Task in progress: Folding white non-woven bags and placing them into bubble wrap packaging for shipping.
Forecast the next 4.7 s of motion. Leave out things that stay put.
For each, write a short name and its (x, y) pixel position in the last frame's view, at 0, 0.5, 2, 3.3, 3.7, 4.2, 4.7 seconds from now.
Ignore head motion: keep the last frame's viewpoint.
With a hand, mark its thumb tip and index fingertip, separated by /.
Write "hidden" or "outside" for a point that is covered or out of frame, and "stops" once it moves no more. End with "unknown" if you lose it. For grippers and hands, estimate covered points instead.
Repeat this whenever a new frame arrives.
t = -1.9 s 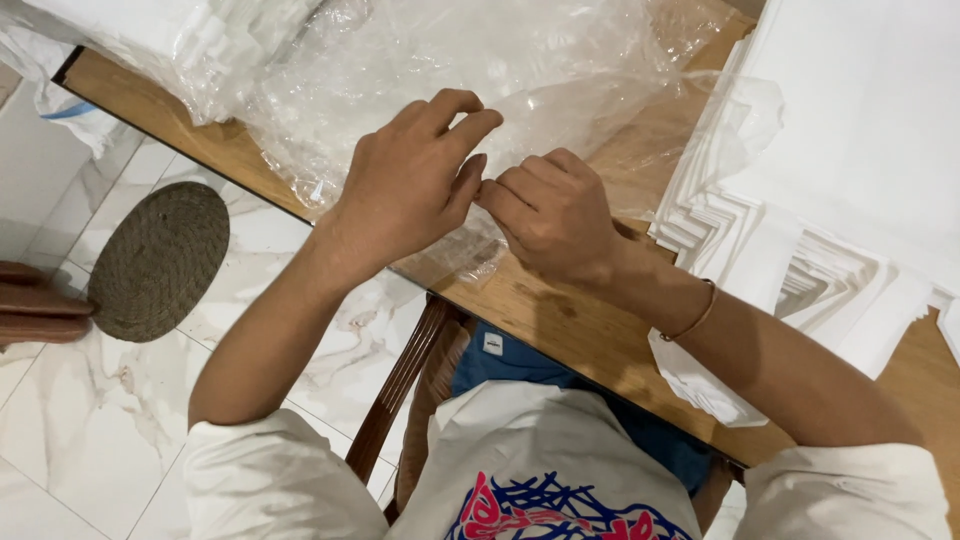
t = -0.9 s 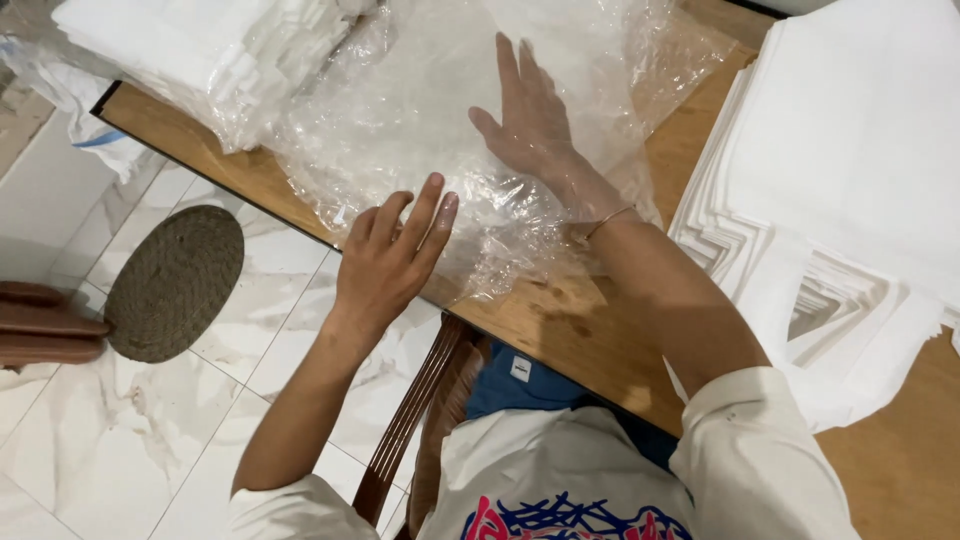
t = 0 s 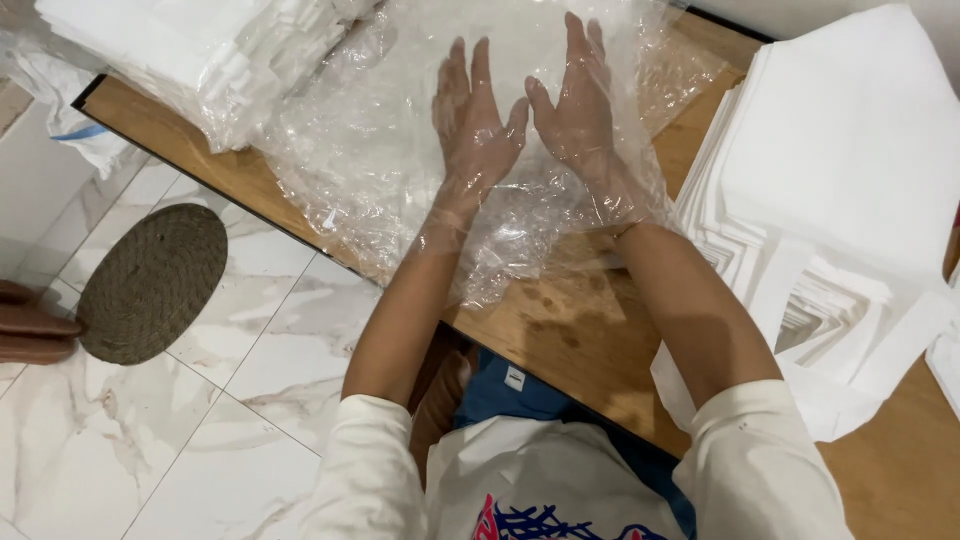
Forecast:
clear plastic packaging bag: (487, 127) (488, 124) (493, 145) (608, 128) stops
white non-woven bag: (847, 158) (847, 158) (847, 158) (887, 211) (895, 204) (942, 216) outside
left hand: (523, 104)/(480, 44) (519, 124)/(480, 76) (560, 321)/(578, 257) (760, 249)/(788, 235) (805, 235)/(817, 231) (894, 198)/(909, 184) outside
right hand: (532, 79)/(572, 21) (512, 120)/(540, 77) (656, 391)/(610, 335) (956, 353)/outside outside outside outside

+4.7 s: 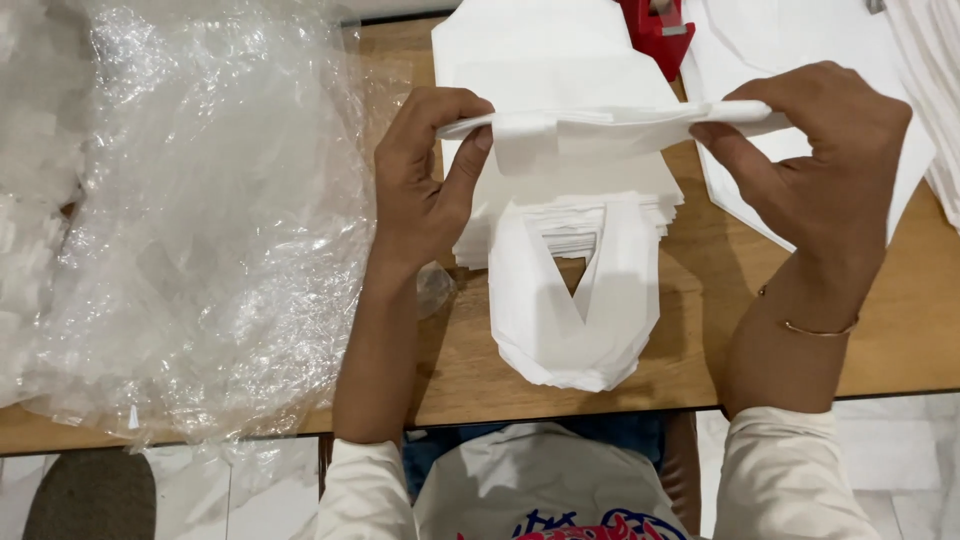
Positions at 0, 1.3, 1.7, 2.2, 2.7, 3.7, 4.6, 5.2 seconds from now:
white non-woven bag: (593, 120) (635, 85) (618, 92) (567, 127) (520, 139) (593, 140) (490, 153) (433, 282)
left hand: (486, 128)/(484, 110) (548, 155)/(625, 124) (560, 154)/(608, 114) (541, 204)/(598, 178) (583, 177)/(561, 87) (479, 128)/(455, 123) (406, 108)/(444, 135) (293, 371)/(304, 349)
right hand: (697, 110)/(732, 101) (691, 101)/(755, 92) (666, 136)/(719, 75) (698, 66)/outside (657, 169)/(641, 82) (763, 123)/(829, 90) (582, 130)/(536, 120) (476, 268)/(435, 172)

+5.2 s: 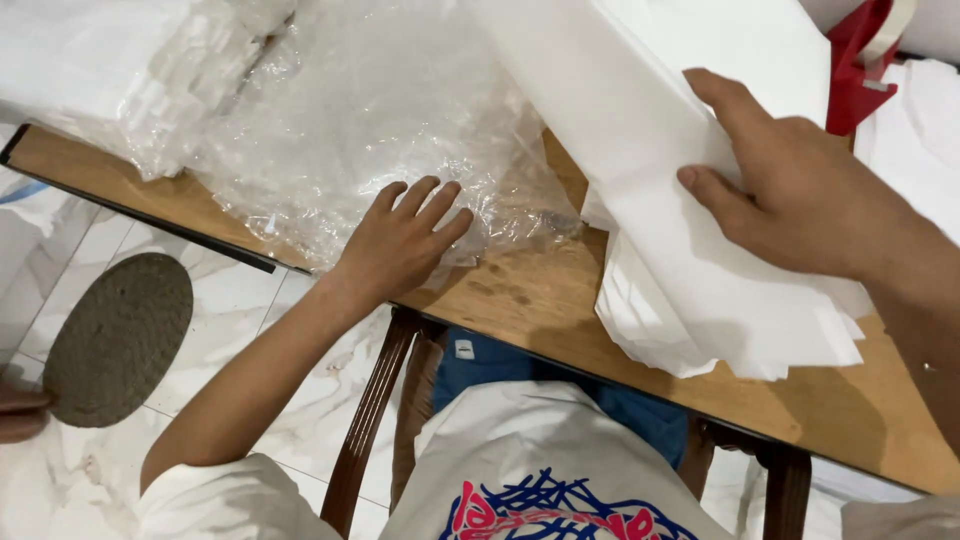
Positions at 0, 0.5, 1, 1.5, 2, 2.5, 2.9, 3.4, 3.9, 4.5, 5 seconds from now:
clear plastic packaging bag: (398, 120) (384, 138) (422, 137) (439, 111) (412, 103) (413, 114) (420, 123) (404, 110) (403, 112) (445, 87) (445, 87)
white non-woven bag: (660, 172) (635, 248) (620, 291) (578, 307) (463, 86) (440, 116) (442, 108) (428, 89) stops
white non-woven bag: (742, 52) (742, 52) (742, 52) (742, 52) (742, 52) (742, 52) (742, 52) (742, 52) (742, 52) (728, 108) (725, 114)
left hand: (438, 233)/(462, 215) (433, 221)/(473, 194) (409, 71)/(420, 69) (427, 45)/(455, 47) (516, 117)/(520, 113) (465, 188)/(480, 159) (448, 237)/(460, 187) (441, 202)/(453, 187) (521, 241)/(523, 190) (683, 158)/(666, 136) (638, 148)/(643, 123)
right hand: (694, 179)/(693, 86) (692, 273)/(673, 176) (683, 343)/(654, 251) (610, 312)/(562, 239) (455, 133)/(473, 143) (475, 207)/(466, 159) (464, 234)/(460, 184) (456, 193)/(437, 148) (501, 250)/(496, 228) (782, 201)/(782, 173) (833, 195)/(815, 172)

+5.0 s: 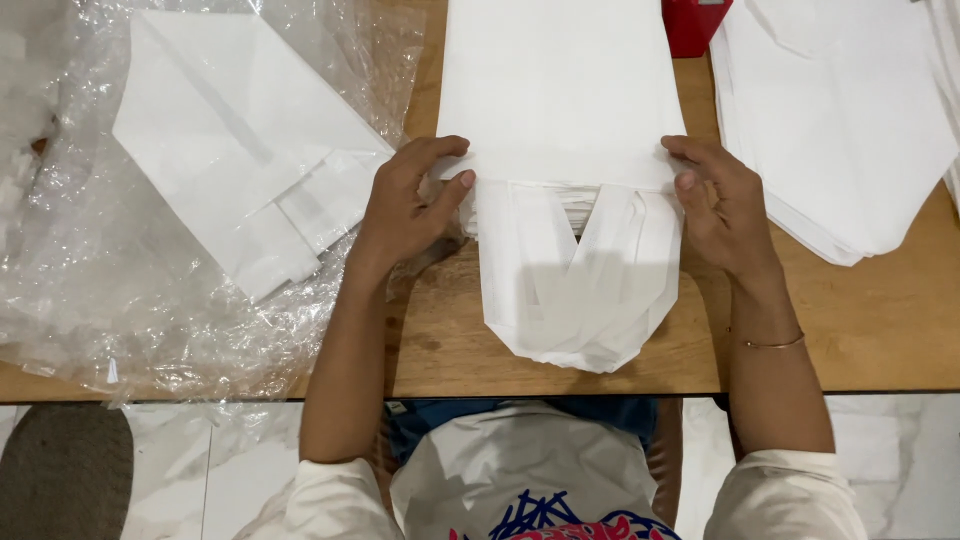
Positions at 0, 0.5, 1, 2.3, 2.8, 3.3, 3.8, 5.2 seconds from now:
white non-woven bag: (558, 98) (567, 87) (605, 70) (614, 66) (601, 101) (554, 132) (646, 136) (544, 120)
left hand: (469, 176)/(467, 144) (485, 111)/(495, 99) (522, 67)/(529, 50) (613, 145)/(677, 119) (622, 214)/(662, 144) (637, 164)/(609, 117) (558, 115)/(515, 99) (450, 99)/(435, 94)
right hand: (684, 168)/(663, 142) (690, 170)/(686, 128) (733, 81)/(739, 63) (760, 47)/outside (755, 60)/outside (671, 196)/(645, 131) (862, 112)/(898, 82) (628, 135)/(629, 120)

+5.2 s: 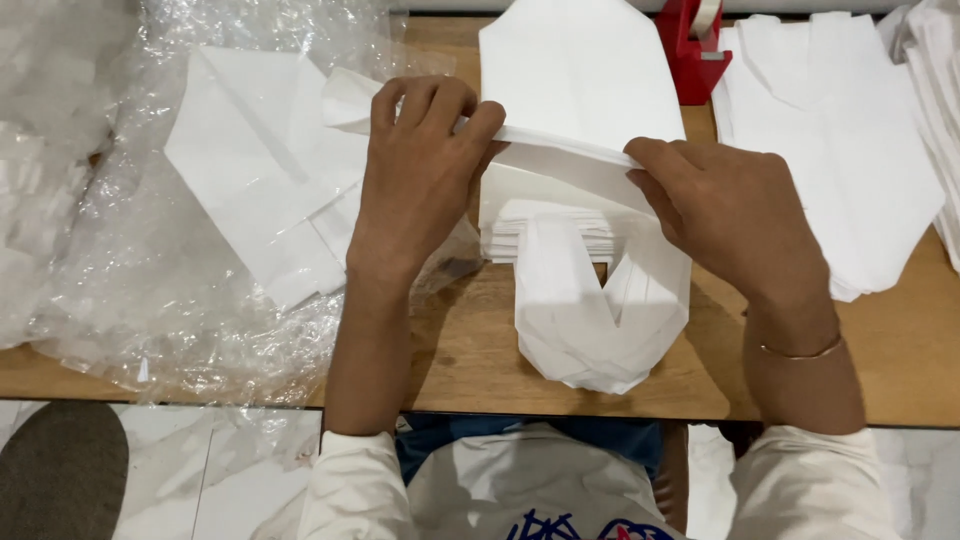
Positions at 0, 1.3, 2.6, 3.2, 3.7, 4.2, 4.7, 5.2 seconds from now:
clear plastic packaging bag: (255, 195) (275, 221) (254, 243) stops
white non-woven bag: (562, 158) (546, 339) (333, 241) (322, 229) (315, 209) (291, 192) (286, 184) (284, 181)
left hand: (490, 135)/(480, 129) (338, 276)/(332, 272) (438, 356)/(420, 317) (383, 347)/(360, 300) (374, 313)/(342, 258) (334, 306)/(327, 258) (339, 276)/(325, 247) (352, 292)/(297, 251)
right hand: (642, 171)/(644, 158) (576, 356)/(547, 293) (297, 207)/(315, 176) (374, 309)/(371, 248) (402, 289)/(382, 239) (367, 260)/(366, 212) (367, 273)/(361, 223) (366, 250)/(374, 211)

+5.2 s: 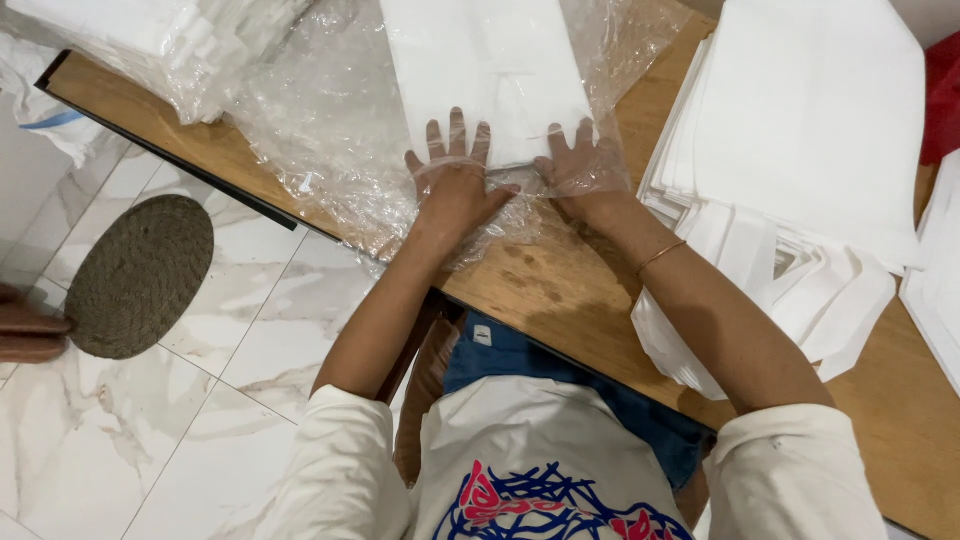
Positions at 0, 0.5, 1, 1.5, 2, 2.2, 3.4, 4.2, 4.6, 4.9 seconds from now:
clear plastic packaging bag: (468, 98) (468, 98) (468, 98) (468, 98) (493, 93) (508, 91) (600, 62) stops
white non-woven bag: (810, 120) (810, 120) (810, 120) (810, 120) (810, 120) (810, 120) (826, 156) (828, 149) (901, 153) (956, 156)
left hand: (513, 187)/(481, 129) (503, 168)/(481, 125) (499, 179)/(483, 139) (499, 164)/(480, 133) (539, 232)/(534, 191) (620, 254)/(626, 224) (702, 196)/(750, 163) (736, 172)/(747, 163) (823, 105)/(848, 97) (899, 61)/(924, 45)
right hand: (536, 157)/(555, 125) (538, 153)/(561, 114) (541, 168)/(554, 126) (538, 166)/(551, 124) (543, 229)/(527, 167) (657, 232)/(627, 198) (942, 242)/(935, 229) (933, 251)/(924, 230) outside outside

